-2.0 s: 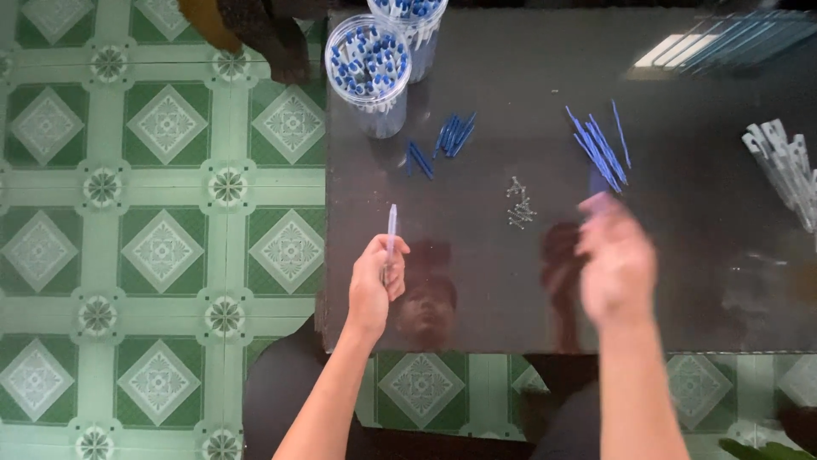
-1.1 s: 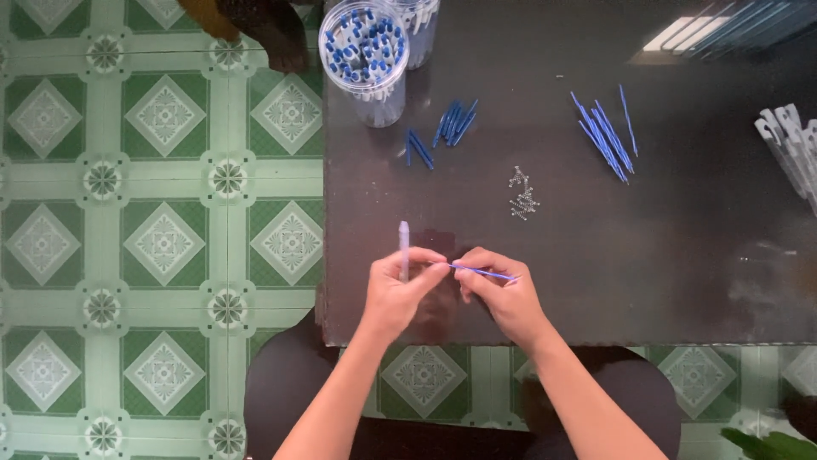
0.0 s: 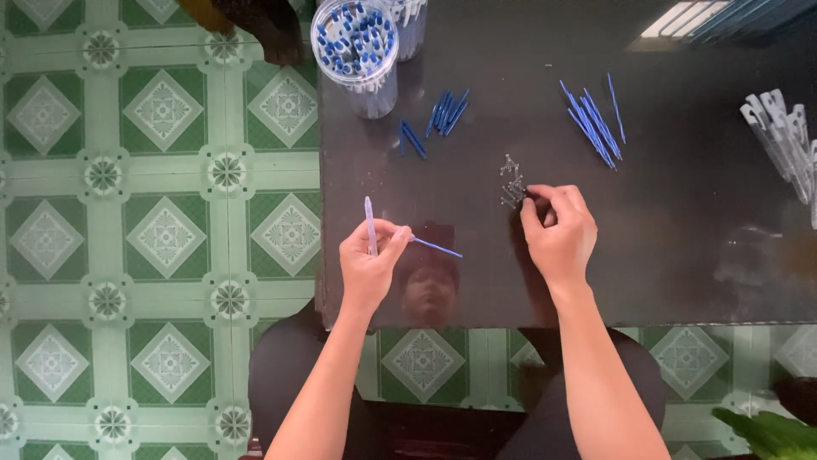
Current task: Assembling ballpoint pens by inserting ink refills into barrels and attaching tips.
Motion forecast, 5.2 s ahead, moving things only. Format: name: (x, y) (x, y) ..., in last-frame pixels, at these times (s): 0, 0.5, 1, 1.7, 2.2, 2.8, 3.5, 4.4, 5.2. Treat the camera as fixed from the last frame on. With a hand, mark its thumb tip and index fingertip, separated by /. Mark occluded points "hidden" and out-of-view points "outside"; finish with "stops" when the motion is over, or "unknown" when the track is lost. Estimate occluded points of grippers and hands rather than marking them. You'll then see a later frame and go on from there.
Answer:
clear pen barrel with white clip: (370, 227) (374, 226) (402, 212) (426, 217) (424, 216) (397, 211) (352, 174) (400, 190) (326, 175)
thin blue ink refill: (431, 245) (435, 243) (436, 258) hidden hidden hidden (409, 233) (412, 209) (355, 181)
small metal spring: hidden (540, 193) (520, 194) (458, 226) (456, 228) (434, 208) (397, 217) hidden hidden
left hand: (407, 228)/(404, 232) (410, 227)/(407, 233) (439, 216)/(437, 221) (458, 227)/(454, 227) (461, 235)/(454, 232) (434, 213)/(435, 213) (350, 182)/(360, 163) (406, 199)/(416, 182) (360, 180)/(351, 173)
right hand: (532, 202)/(532, 195) (549, 203)/(549, 203) (528, 199)/(517, 191) (469, 230)/(461, 222) (460, 232)/(456, 229) (422, 267)/(419, 259) (431, 263)/(423, 253) (439, 247)/(433, 233) (424, 164)/(431, 157)

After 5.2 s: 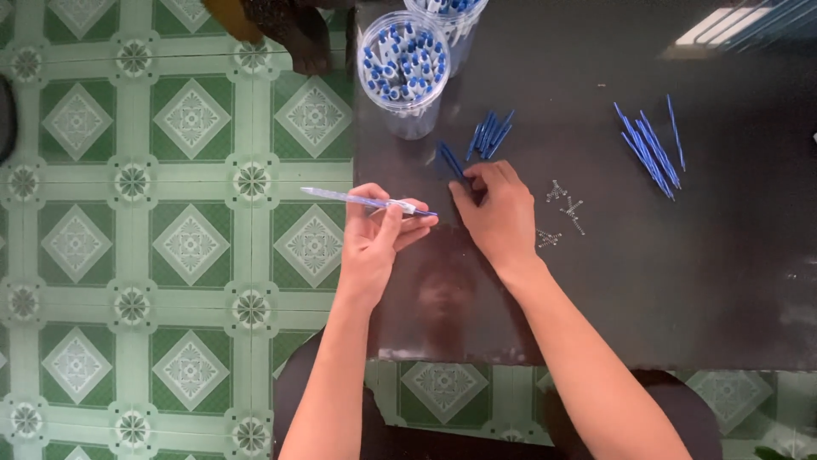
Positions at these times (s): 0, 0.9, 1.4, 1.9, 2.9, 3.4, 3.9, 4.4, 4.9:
clear pen barrel with white clip: (360, 199) (396, 206) (407, 213) (401, 209) (422, 219) (430, 222) (440, 230) (450, 227) (435, 223)
thin blue ink refill: (389, 206) (419, 215) (431, 226) (425, 219) hidden hidden hidden hidden hidden
dark blue pen plunger: (454, 165) (489, 248) (490, 252) (497, 264) (491, 259) (490, 263) (490, 258) (489, 253) (493, 249)
left hand: (395, 205)/(386, 196) (428, 218)/(420, 210) (439, 228)/(433, 217) (433, 221)/(425, 212) (457, 238)/(451, 228) (462, 244)/(458, 233) (469, 248)/(483, 235) (476, 245)/(476, 237) (456, 232)/(469, 229)
right hand: (460, 186)/(468, 178) (501, 259)/(499, 254) (503, 265)/(499, 257) (498, 264)/(490, 248) (500, 260)/(486, 261) (493, 274)/(485, 256) (495, 265)/(488, 253) (496, 260)/(493, 254) (503, 262)/(495, 255)

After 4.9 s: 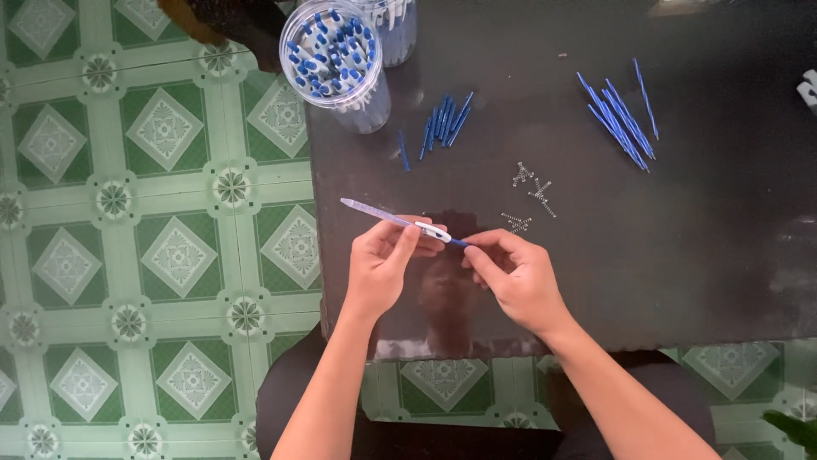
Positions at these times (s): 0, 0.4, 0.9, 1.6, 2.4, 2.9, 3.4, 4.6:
clear pen barrel with white clip: (396, 220) (410, 227) (410, 226) (411, 226) (352, 38) hidden hidden hidden
clear pen barrel with white clip: hidden hidden hidden hidden hidden hidden outside (423, 227)
clear pen barrel with white clip: hidden hidden hidden hidden hidden hidden (810, 118) (782, 139)
left hand: (418, 227)/(432, 222) (428, 234)/(441, 233) (413, 228)/(429, 222) (418, 228)/(431, 223) (457, 254)/(462, 236) (452, 251)/(459, 235) (447, 255)/(454, 239) (411, 223)/(439, 235)
right hand: (472, 253)/(464, 247) (464, 256)/(459, 250) (463, 254)/(461, 253) (465, 253)/(461, 248) (336, 40)/(350, 47) (744, 157)/(737, 147) outside (556, 192)/(550, 180)

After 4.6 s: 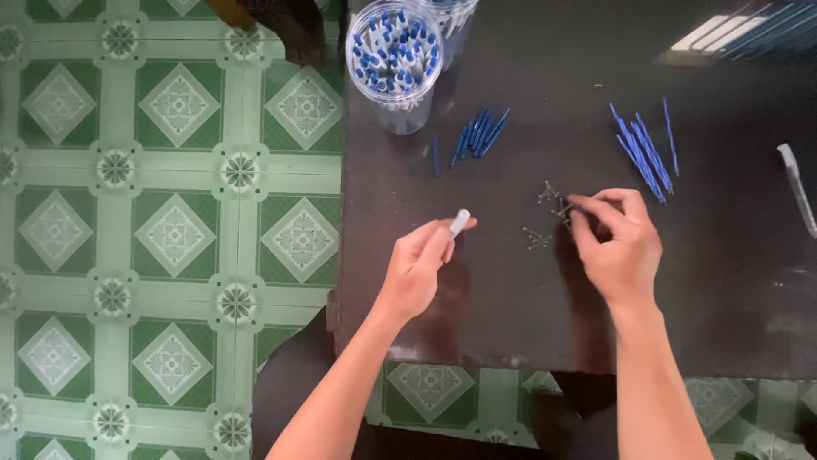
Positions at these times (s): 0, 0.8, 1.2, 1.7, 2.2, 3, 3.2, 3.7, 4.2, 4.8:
clear pen barrel with white clip: (453, 230) (455, 254) (431, 243) (420, 235) (418, 233) (445, 255) (452, 258) (440, 251) (448, 252) (446, 256)
small metal spring: (564, 208) (484, 260) (465, 243) (459, 234) (457, 233) (488, 265) (489, 268) (480, 261) (480, 254) (501, 242)
thin blue ink refill: hidden hidden hidden (644, 165) (650, 165) (552, 265) (540, 269) (521, 265) (483, 265) (496, 268)
left hand: (443, 225)/(468, 240) (480, 264)/(480, 260) (462, 248)/(462, 255) (454, 240)/(455, 240) (453, 239)/(454, 239) (474, 271)/(479, 263) (480, 275)/(483, 267) (469, 267)/(471, 258) (473, 262)/(482, 246) (477, 275)/(476, 262)
right hand: (580, 213)/(576, 201) (489, 269)/(489, 254) (664, 192)/(674, 176) (656, 203)/(658, 209) (659, 200)/(661, 190) (508, 271)/(507, 265) (498, 275)/(497, 269) (507, 262)/(498, 253) (480, 271)/(474, 269) (496, 269)/(491, 270)

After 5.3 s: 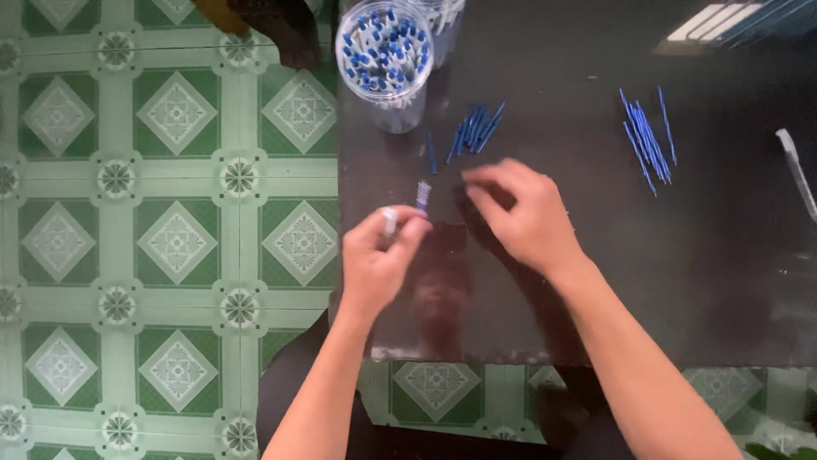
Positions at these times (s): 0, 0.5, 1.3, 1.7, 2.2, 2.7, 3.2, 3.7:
clear pen barrel with white clip: (388, 224) (366, 214) (429, 244) (408, 235) (406, 233) (428, 238) (403, 223) (391, 216)
small metal spring: (424, 190) (415, 173) (483, 227) (400, 200) (399, 200) (436, 223) (445, 221) (436, 236)
thin blue ink refill: (420, 213) (403, 195) (467, 242) (431, 228) (433, 229) (458, 247) (468, 244) (464, 254)
dark blue pen plunger: (431, 155) (438, 200) (531, 250) (481, 263) (479, 264) (506, 259) (517, 263) (515, 266)
left hand: (423, 224)/(426, 218) (400, 215)/(401, 207) (455, 257)/(461, 250) (443, 231)/(442, 233) (439, 230)/(437, 230) (466, 250)/(467, 248) (401, 230)/(430, 201) (403, 228)/(436, 213)
right hand: (466, 193)/(464, 185) (447, 205)/(457, 206) (521, 253)/(526, 252) (483, 271)/(485, 267) (481, 269)/(476, 267) (482, 271)/(476, 262) (489, 268)/(481, 274) (486, 274)/(485, 287)

